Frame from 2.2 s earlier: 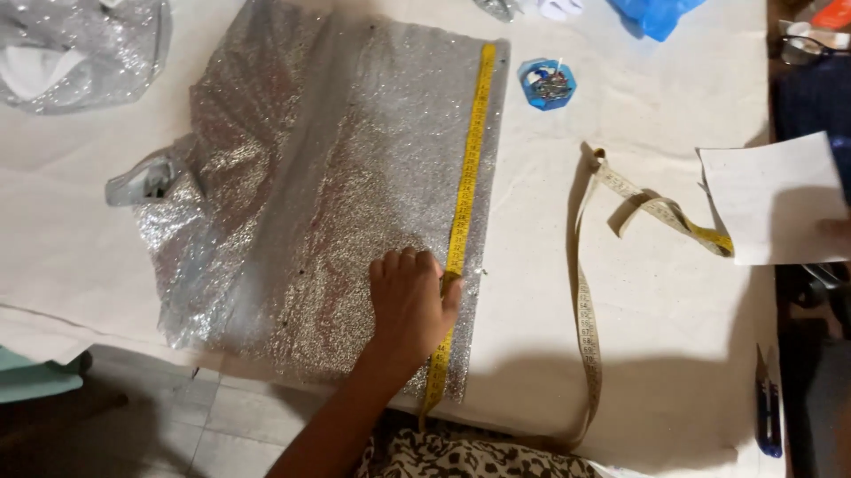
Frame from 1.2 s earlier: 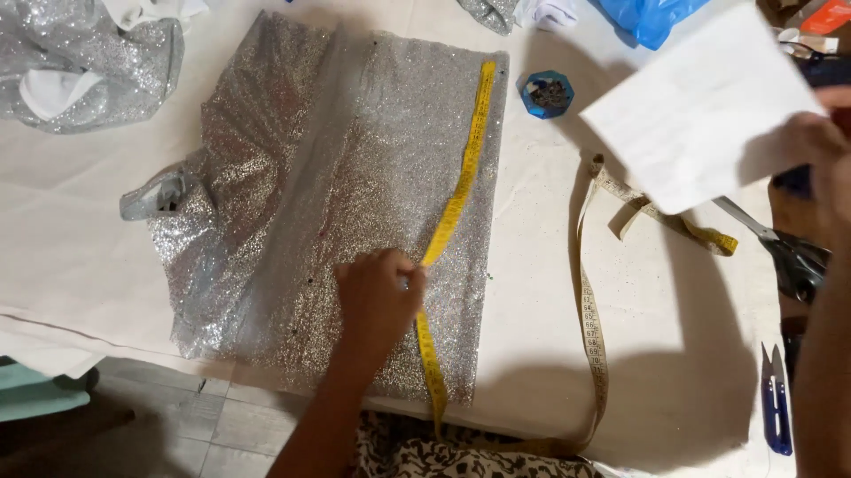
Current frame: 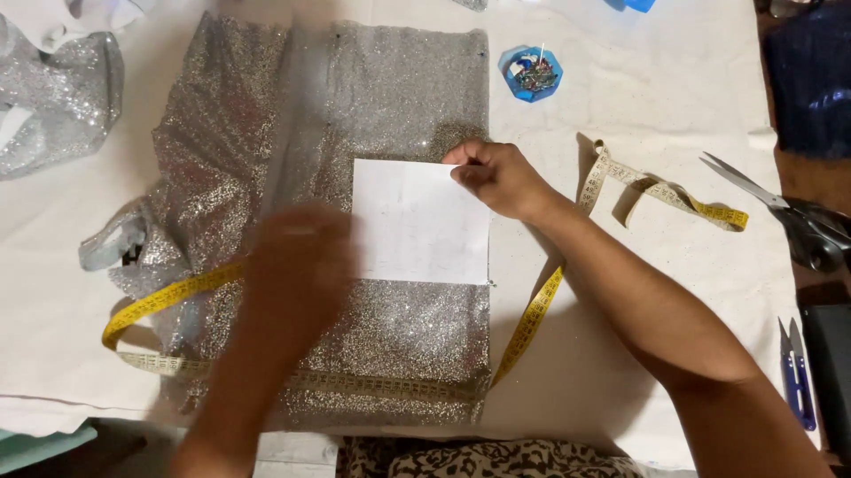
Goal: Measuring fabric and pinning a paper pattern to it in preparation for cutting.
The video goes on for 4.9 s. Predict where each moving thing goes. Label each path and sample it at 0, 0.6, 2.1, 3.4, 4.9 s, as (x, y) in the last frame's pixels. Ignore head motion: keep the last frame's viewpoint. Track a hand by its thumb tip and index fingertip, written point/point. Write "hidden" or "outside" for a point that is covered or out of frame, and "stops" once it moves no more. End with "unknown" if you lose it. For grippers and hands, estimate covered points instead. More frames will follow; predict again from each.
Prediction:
left hand: (343, 252)/(342, 221) (470, 268)/(473, 217) (469, 260)/(484, 228) (476, 267)/(483, 217) (472, 269)/(483, 219)
right hand: (459, 173)/(446, 164) (470, 168)/(455, 150) (473, 171)/(464, 151) (473, 170)/(467, 150) (537, 72)/(532, 65)

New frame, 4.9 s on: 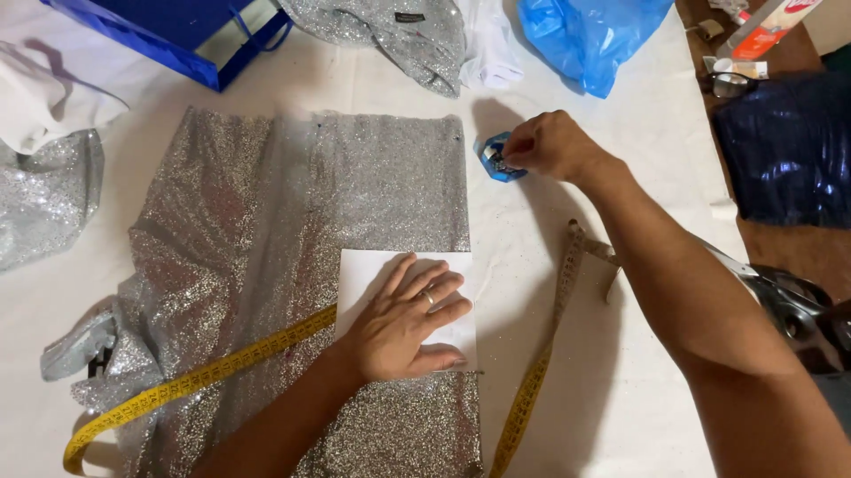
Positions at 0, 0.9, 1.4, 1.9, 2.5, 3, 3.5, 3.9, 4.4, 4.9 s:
sewing pin: hidden hidden hidden hidden (456, 335) (454, 349) (429, 362) (420, 373) (423, 379) (436, 383)
left hand: (460, 361)/(468, 305) (460, 363)/(468, 301) (461, 366)/(466, 303) (457, 359)/(464, 307) (456, 345)/(463, 305) (453, 339)/(458, 311) (430, 335)/(436, 322) (419, 327)/(454, 308) (431, 321)/(450, 302) (438, 323)/(438, 312)
right hand: (511, 159)/(506, 151) (499, 162)/(499, 155) (501, 165)/(504, 156) (533, 155)/(518, 146) (490, 343)/(454, 325) (471, 360)/(452, 342) (442, 362)/(434, 350) (431, 374)/(424, 367) (427, 377)/(418, 373) (442, 390)/(426, 383)

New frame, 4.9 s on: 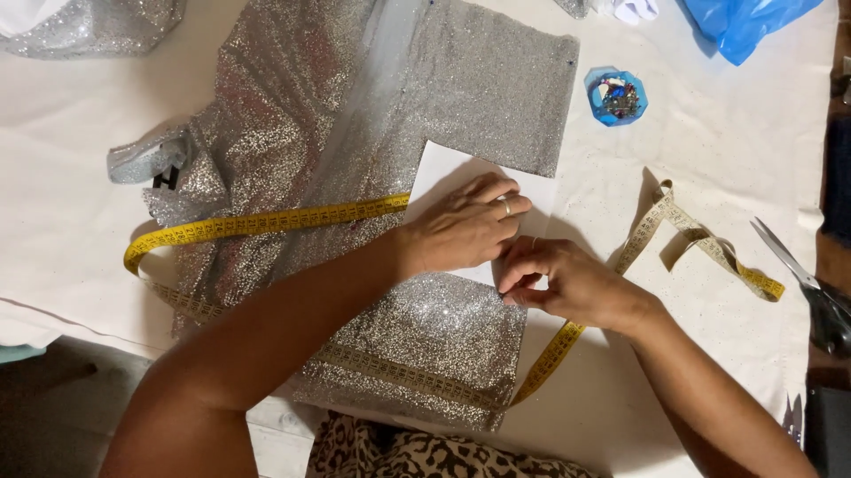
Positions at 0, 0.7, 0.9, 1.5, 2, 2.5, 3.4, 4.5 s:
left hand: (505, 242)/(505, 233) (456, 269)/(461, 263) (447, 272)/(460, 260) (446, 272)/(457, 257) (447, 274)/(456, 258) (453, 278)/(456, 258) (455, 276)/(459, 257) (451, 275)/(452, 260)
right hand: (506, 301)/(490, 292) (507, 299)/(497, 292) (511, 303)/(498, 292) (512, 298)/(495, 281) (502, 296)/(488, 283) (498, 296)/(488, 288) (494, 294)/(485, 288) (533, 231)/(518, 222)

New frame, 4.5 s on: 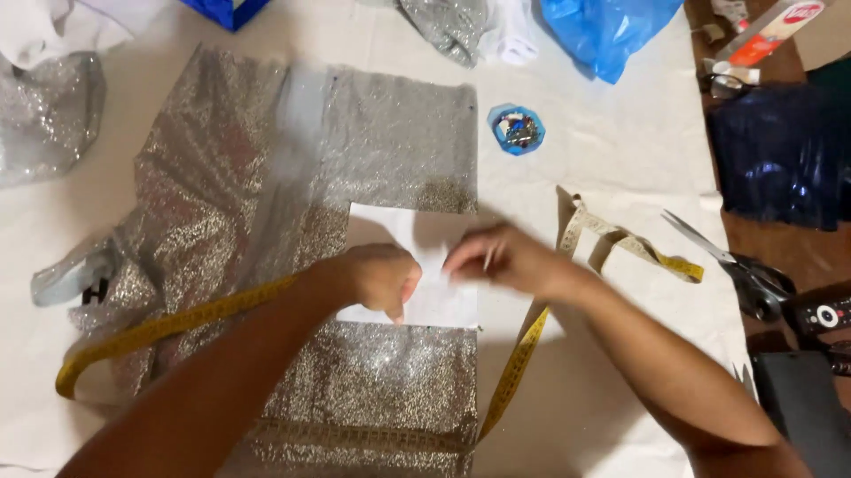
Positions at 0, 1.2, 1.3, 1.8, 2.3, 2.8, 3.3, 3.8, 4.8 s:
sewing pin: hidden (531, 120) (531, 117) (530, 102) (413, 310) (390, 327) (392, 323) (377, 320) (375, 333)
left hand: (395, 325)/(396, 309) (391, 318)/(401, 305) (391, 317)/(401, 305) (387, 317)/(398, 307) (390, 318)/(401, 306) (374, 317)/(389, 297) (352, 316)/(371, 301) (346, 318)/(365, 292) (341, 318)/(378, 284)
right hand: (460, 269)/(445, 263) (538, 119)/(547, 126) (535, 116)/(544, 121) (532, 102)/(537, 103) (428, 308)/(411, 305) (406, 328)/(391, 325) (401, 329)/(387, 317) (382, 330)/(377, 317) (382, 334)/(370, 325)

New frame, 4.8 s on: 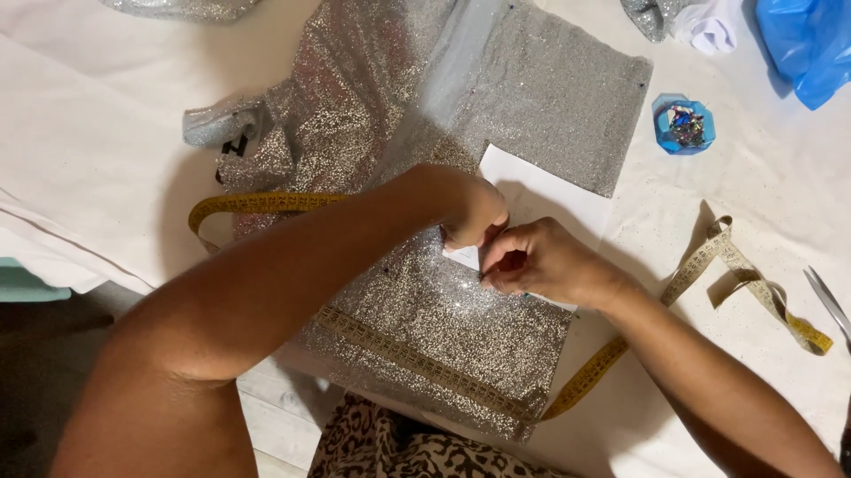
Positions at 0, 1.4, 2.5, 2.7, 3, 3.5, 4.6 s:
yellow measuring tape: (560, 402) (560, 402) (560, 402) (560, 402) (560, 402) (560, 402) (444, 378)
sewing pin: (481, 280) (478, 273) (475, 269) (474, 269) hidden hidden (540, 289)
left hand: (442, 254)/(481, 234) (439, 255)/(462, 251) (440, 248)/(460, 252) (441, 247)/(461, 252) (441, 246)/(462, 253) (446, 243)/(462, 254) (372, 219)/(369, 204)
right hand: (490, 284)/(478, 271) (486, 277)/(477, 269) (476, 272)/(469, 263) (477, 271)/(471, 263) (484, 267)/(476, 257) (502, 256)/(492, 248) (563, 268)/(559, 239)

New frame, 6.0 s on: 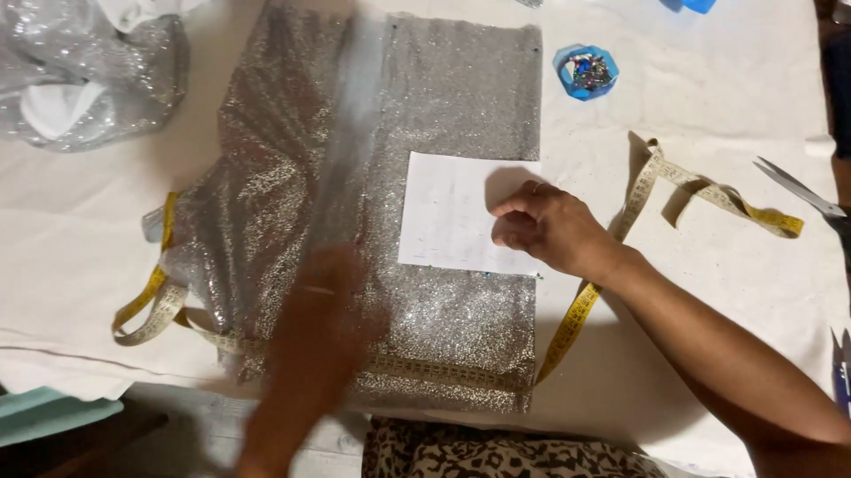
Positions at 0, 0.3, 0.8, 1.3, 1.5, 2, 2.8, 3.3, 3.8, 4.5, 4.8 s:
white square paper pattern: (469, 214) (469, 214) (472, 214) (468, 211) (469, 211) (442, 210) (434, 210) stops
left hand: (372, 314)/(349, 248) (508, 350)/(473, 259) (512, 348)/(475, 263) (510, 345)/(469, 259) (502, 345)/(466, 259) (481, 330)/(416, 246) (482, 336)/(420, 246) (504, 348)/(475, 261) stops
right hand: (505, 244)/(495, 214) (506, 242)/(495, 211) (496, 208)/(513, 168) (488, 165)/(489, 164) (489, 160)/(487, 161) (474, 165)/(472, 167) (466, 169)/(464, 166) (463, 177)/(464, 164) (461, 191)/(469, 173) stops

